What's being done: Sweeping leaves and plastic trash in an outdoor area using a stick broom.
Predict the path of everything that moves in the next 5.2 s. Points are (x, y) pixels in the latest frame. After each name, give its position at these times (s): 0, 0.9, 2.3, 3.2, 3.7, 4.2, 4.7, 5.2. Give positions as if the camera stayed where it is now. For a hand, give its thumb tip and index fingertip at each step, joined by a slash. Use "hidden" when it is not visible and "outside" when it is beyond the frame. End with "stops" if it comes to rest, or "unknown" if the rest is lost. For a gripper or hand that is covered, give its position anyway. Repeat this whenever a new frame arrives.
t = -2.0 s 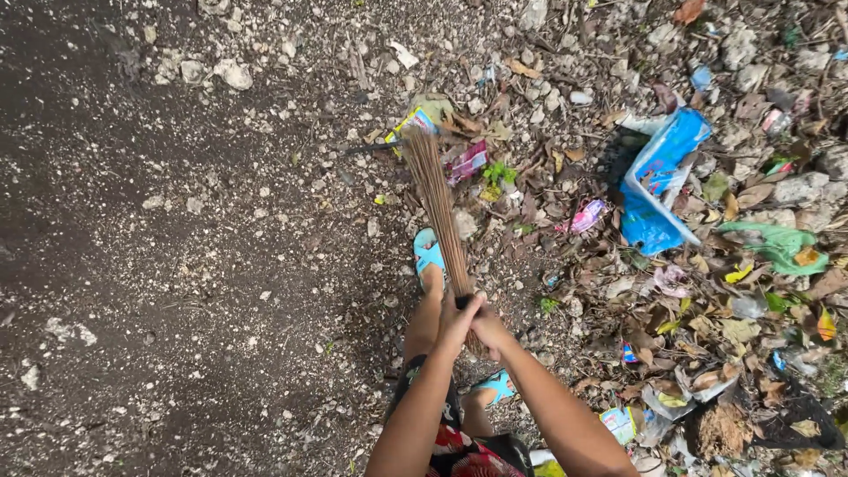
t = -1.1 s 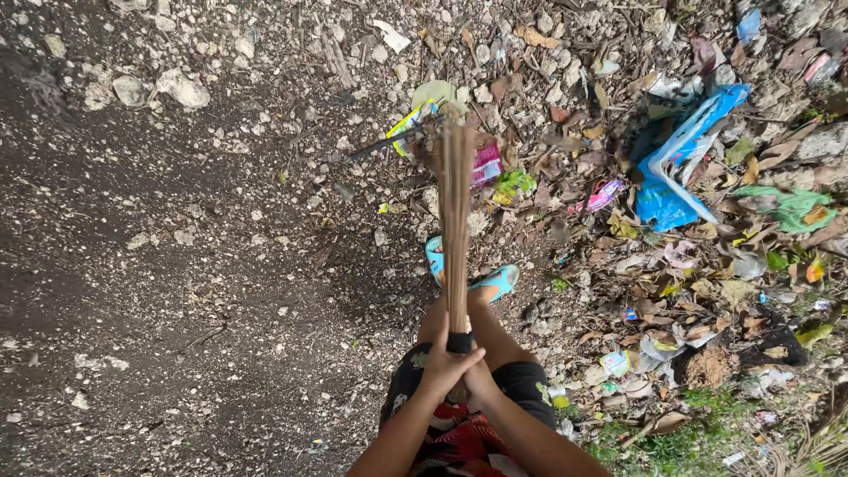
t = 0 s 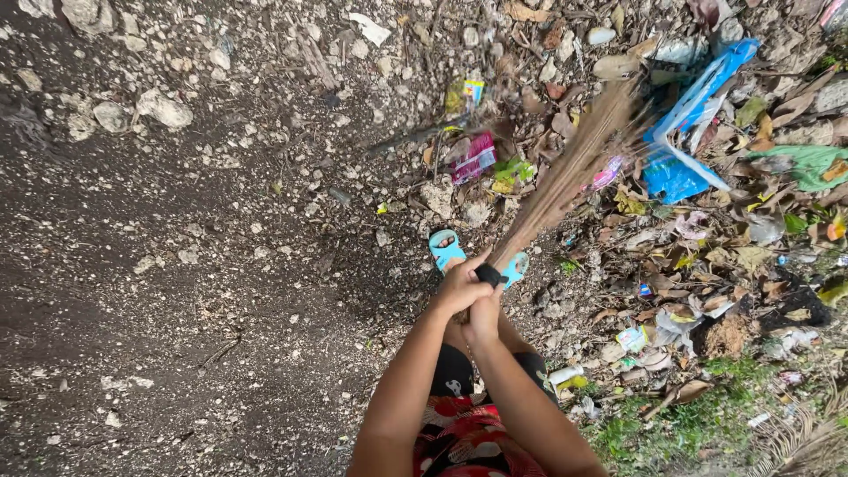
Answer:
stick broom: (550, 199) (499, 141) (495, 275) (586, 200) (561, 186) (476, 239) (485, 221) (484, 195)
yellow Wings detergent pouch: (464, 93) (617, 143) stops
magenta plastic pouch: (472, 156) (472, 156) (481, 164) (558, 72) (612, 98) (583, 90) stops
left hand: (485, 291)/(486, 247) (473, 282)/(469, 234) (518, 357)/(499, 319) (518, 327)/(518, 277) (512, 310)/(500, 264) (487, 313)/(468, 277) (487, 311)/(472, 276) (491, 276)/(474, 239)
right hand: (474, 278)/(489, 265) (458, 272)/(465, 256) (497, 357)/(497, 344) (499, 318)/(514, 298) (494, 305)/(507, 287) (467, 305)/(466, 296) (472, 307)/(471, 299) (470, 270)/(470, 260)

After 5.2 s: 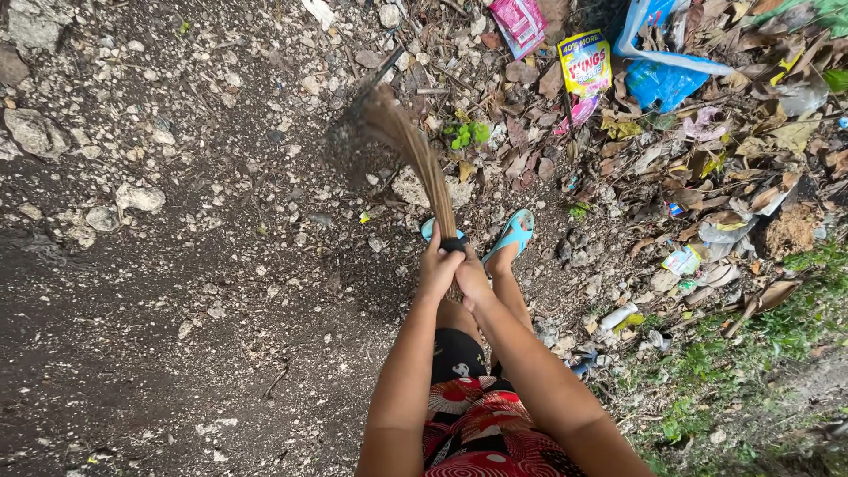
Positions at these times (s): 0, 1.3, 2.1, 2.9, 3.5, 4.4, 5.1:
stick broom: (429, 175) (574, 131) (456, 244) (569, 206) (644, 209) (570, 237) (696, 200)
small pink sachet: (583, 110) (583, 110) (583, 110) (583, 110) (583, 110) (583, 110) (664, 88)
left hand: (459, 254)/(436, 221) (501, 266)/(502, 216) (490, 328)/(466, 296) (565, 307)/(551, 265) (608, 301)/(594, 263) (604, 318)/(564, 298) (646, 320)/(639, 277)
right hand: (439, 254)/(439, 243) (504, 253)/(491, 242) (479, 329)/(476, 316) (548, 301)/(549, 289) (591, 296)/(592, 287) (580, 320)/(572, 315) (619, 307)/(619, 299)

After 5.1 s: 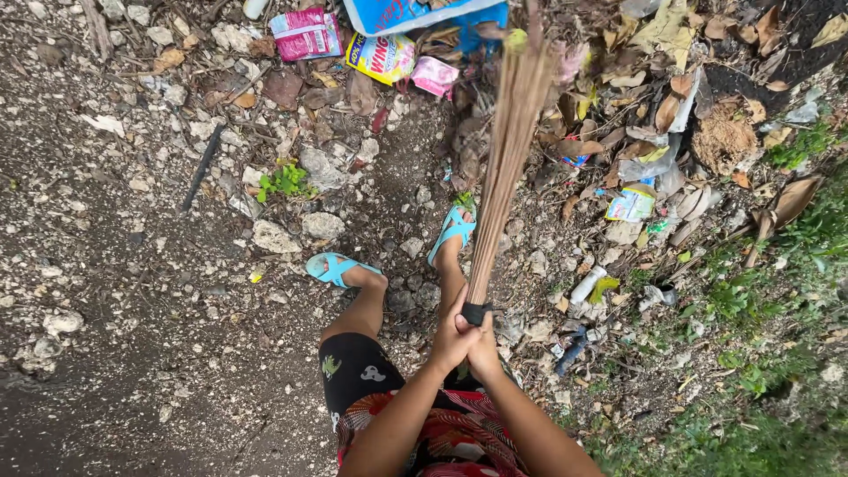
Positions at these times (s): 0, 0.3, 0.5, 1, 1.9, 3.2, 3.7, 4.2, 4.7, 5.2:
stick broom: (502, 179) (509, 197) (560, 184) (486, 256) (524, 134) (290, 120) (301, 51) (148, 81) (120, 12) (473, 31)
yellow Wings detergent pouch: (380, 56) (380, 56) (380, 56) (380, 56) (452, 48) (443, 120) stops
small pink sachet: (435, 76) outside outside outside outside outside outside outside outside hidden
blue woven plastic sack: (424, 16) (424, 16) (424, 16) (424, 16) (459, 18) outside outside outside outside outside
left hand: (480, 328)/(464, 282) (532, 268)/(509, 232) (554, 272)/(539, 230) (502, 326)/(479, 298) (470, 287)/(458, 234) (321, 287)/(294, 248) (303, 200)/(292, 161) (223, 150)/(194, 136) (206, 98)/(173, 84) (423, 163)/(420, 120)
right hand: (459, 319)/(467, 308) (515, 253)/(508, 257) (540, 256)/(539, 254) (485, 321)/(484, 317) (456, 276)/(467, 265) (296, 282)/(321, 250) (297, 195)/(315, 187) (201, 158)/(216, 160) (202, 116)/(214, 121) (410, 154)/(407, 159)

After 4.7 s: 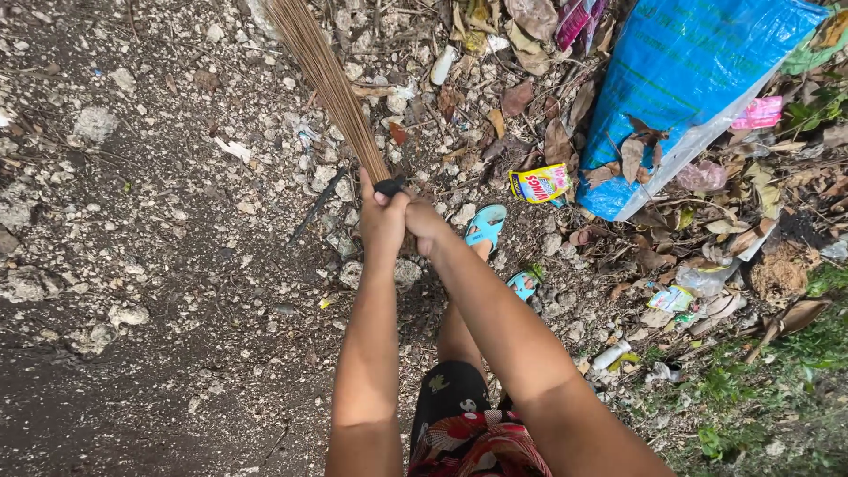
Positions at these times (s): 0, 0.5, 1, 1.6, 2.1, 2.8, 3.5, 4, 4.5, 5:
stick broom: (334, 90) (652, 180) (460, 61) (415, 106) (647, 211) (607, 219) (644, 242) (655, 263) (545, 215) (621, 268)
yellow Wings detergent pouch: (539, 183) (539, 183) (539, 183) (539, 183) (539, 183) (539, 183) (539, 183) (591, 193) (650, 136) hidden
blue woven plastic sack: (689, 86) (736, 144) (682, 183) (682, 183) (682, 183) (682, 183) (772, 223) (789, 231) (847, 246) outside
left hand: (404, 194)/(364, 165) (579, 288)/(577, 239) (480, 150)/(457, 107) (435, 238)/(403, 197) (540, 317)/(554, 271) (516, 347)/(520, 295) (580, 378)/(574, 327) (596, 349)/(596, 304) (551, 297)/(538, 259) (570, 381)/(570, 333)
right hand: (380, 195)/(378, 191) (561, 268)/(552, 268) (451, 149)/(441, 141) (412, 229)/(410, 221) (526, 297)/(529, 288) (502, 327)/(512, 315) (557, 357)/(561, 345) (584, 334)/(585, 328) (523, 294)/(522, 284) (558, 360)/(558, 354)

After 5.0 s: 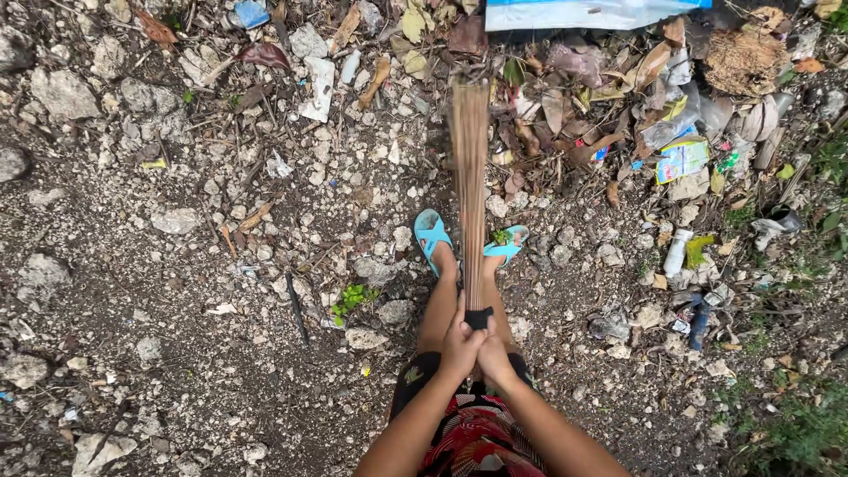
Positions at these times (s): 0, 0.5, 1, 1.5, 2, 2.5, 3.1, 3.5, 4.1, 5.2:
stick broom: (472, 205) (541, 192) (519, 160) (512, 240) (543, 234) (611, 180) (636, 306) (623, 144) (571, 206) (632, 309)
red and blue wrapper: (598, 155) (598, 155) (598, 155) (598, 155) (598, 155) (614, 144) hidden hidden (665, 80) (665, 80)
left hand: (482, 334)/(462, 291) (507, 325)/(502, 279) (532, 237)/(512, 203) (535, 320)/(519, 281) (517, 357)/(506, 313) (603, 256)/(584, 216) (519, 242)/(496, 208) (515, 150)/(488, 112) (445, 212)/(424, 185) (481, 196)/(460, 168)
right hand: (472, 319)/(479, 312) (493, 313)/(498, 305) (520, 226)/(518, 224) (514, 319)/(513, 312) (503, 342)/(509, 333) (589, 243)/(590, 238) (605, 364)/(600, 359) (576, 198)/(583, 197) (528, 230)/(524, 237) (583, 393)/(590, 384)

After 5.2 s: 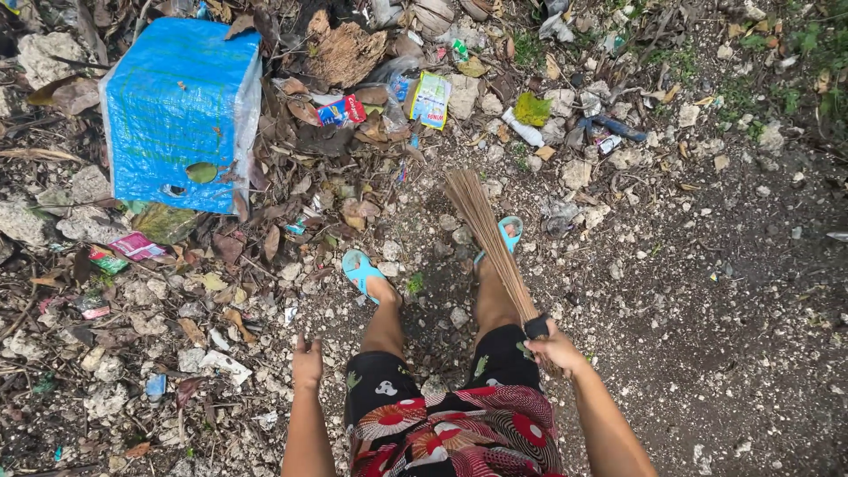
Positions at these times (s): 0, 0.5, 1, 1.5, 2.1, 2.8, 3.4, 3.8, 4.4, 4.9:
stick broom: (493, 249) (642, 188) (561, 175) (488, 199) (474, 180) (439, 132) (440, 83) (464, 124) (375, 170) (337, 145)
light blue and yellow pouch: (429, 99) (429, 99) (429, 99) (429, 99) (429, 99) (395, 129) (377, 225) stops
small white plastic bottle: (522, 127) (522, 127) (491, 150) (458, 174) (439, 177) stops
large yellow-green leaf: (531, 110) (531, 110) (513, 110) (295, 128) (243, 147) stops
red and blue wrapper: (341, 111) (341, 111) (341, 111) (341, 111) (341, 111) (341, 111) (341, 111) (324, 128) (301, 146) (252, 123)
left hand: (319, 338)/(298, 334) (406, 279)/(380, 268) (467, 274)/(439, 266) (467, 282)/(440, 274) (467, 290)/(440, 288) (452, 288)/(429, 291) (447, 305)/(428, 310) (468, 291)/(449, 298) (417, 189)/(411, 197) (396, 132)/(372, 159)
right hand: (525, 343)/(532, 323) (613, 238)/(621, 235) (616, 259)/(612, 226) (583, 255)/(564, 226) (568, 235)/(546, 206) (493, 179)/(488, 163) (474, 134)/(476, 122) (555, 150)/(537, 127) (437, 178)/(436, 174) (402, 142)/(403, 148)

